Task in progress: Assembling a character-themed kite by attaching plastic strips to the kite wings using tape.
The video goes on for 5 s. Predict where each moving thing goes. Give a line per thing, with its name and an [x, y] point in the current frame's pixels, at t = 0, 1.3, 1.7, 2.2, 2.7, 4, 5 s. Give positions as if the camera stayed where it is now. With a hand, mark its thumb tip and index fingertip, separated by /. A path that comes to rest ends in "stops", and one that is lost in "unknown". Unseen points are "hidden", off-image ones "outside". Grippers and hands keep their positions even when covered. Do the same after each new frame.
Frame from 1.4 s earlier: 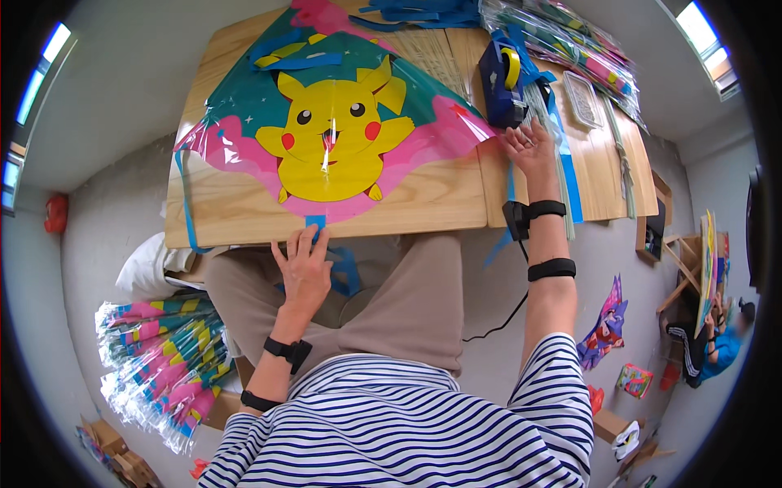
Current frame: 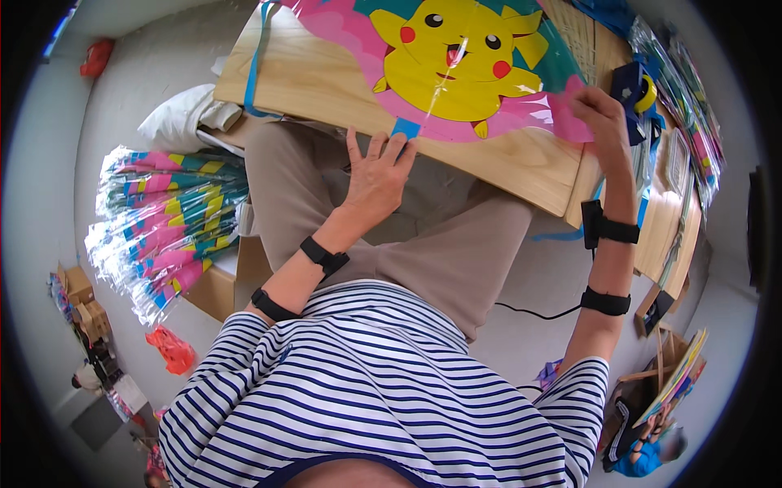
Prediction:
small piece of clear tape: [571, 90] [416, 112] [419, 113] [422, 117] [423, 118] [421, 123] hidden
right hand: [574, 106]/[573, 104] [433, 114]/[430, 112] [432, 113]/[430, 111] [433, 114]/[431, 112] [433, 115]/[432, 111] [426, 117]/[431, 110] [435, 40]/[445, 25]

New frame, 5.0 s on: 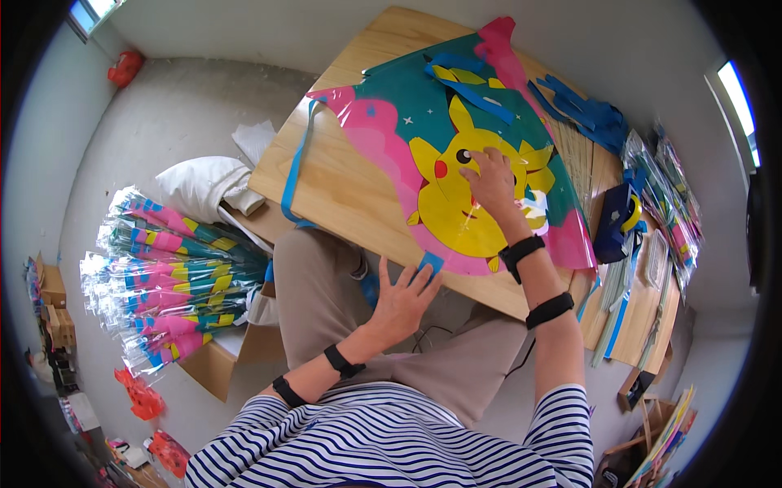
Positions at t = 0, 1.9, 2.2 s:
folded blue plastic strip: [477, 95] [423, 307] [440, 322]
left hand: [422, 301]/[435, 276] [432, 268]/[439, 265] [453, 322]/[454, 311]
right hand: [461, 172]/[471, 157] [444, 362]/[441, 350] [459, 327]/[442, 329]

